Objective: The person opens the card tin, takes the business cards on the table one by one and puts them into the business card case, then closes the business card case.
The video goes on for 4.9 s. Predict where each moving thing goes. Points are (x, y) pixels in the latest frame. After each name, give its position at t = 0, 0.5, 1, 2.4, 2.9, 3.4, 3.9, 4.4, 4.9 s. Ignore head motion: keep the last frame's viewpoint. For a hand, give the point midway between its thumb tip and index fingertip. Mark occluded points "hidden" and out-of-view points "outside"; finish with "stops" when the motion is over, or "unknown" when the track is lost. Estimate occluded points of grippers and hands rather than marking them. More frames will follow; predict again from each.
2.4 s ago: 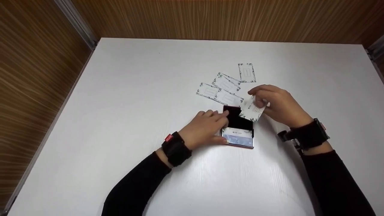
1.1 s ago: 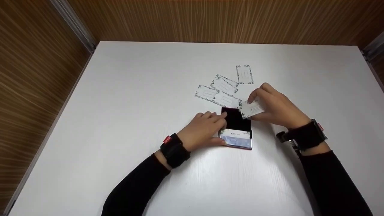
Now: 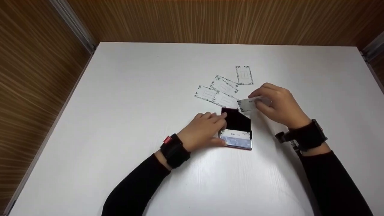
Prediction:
white floral-bordered business card: hidden (251, 104) (250, 106) (243, 115) (239, 117) (238, 123) (236, 127) (236, 132) (235, 133)

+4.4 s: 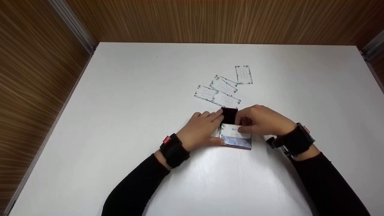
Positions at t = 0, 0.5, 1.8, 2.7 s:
right hand: (242, 129) (241, 131) (240, 132) (245, 107)

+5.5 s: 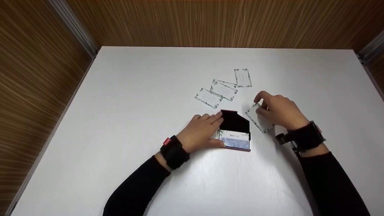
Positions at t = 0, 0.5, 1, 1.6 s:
white floral-bordered business card: (260, 118) (255, 102) (249, 101) (244, 97)
right hand: (259, 105) (262, 95) stops

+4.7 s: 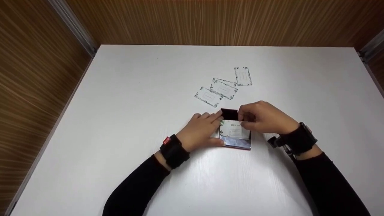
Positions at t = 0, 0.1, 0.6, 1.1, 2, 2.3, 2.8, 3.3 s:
right hand: (246, 122) (245, 123) (245, 124) (244, 131) (243, 133) (243, 133) (241, 130) (234, 112)

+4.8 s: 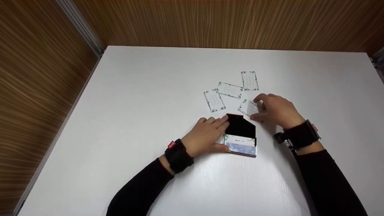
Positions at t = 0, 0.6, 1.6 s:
white floral-bordered business card: (250, 109) (252, 111) (256, 113)

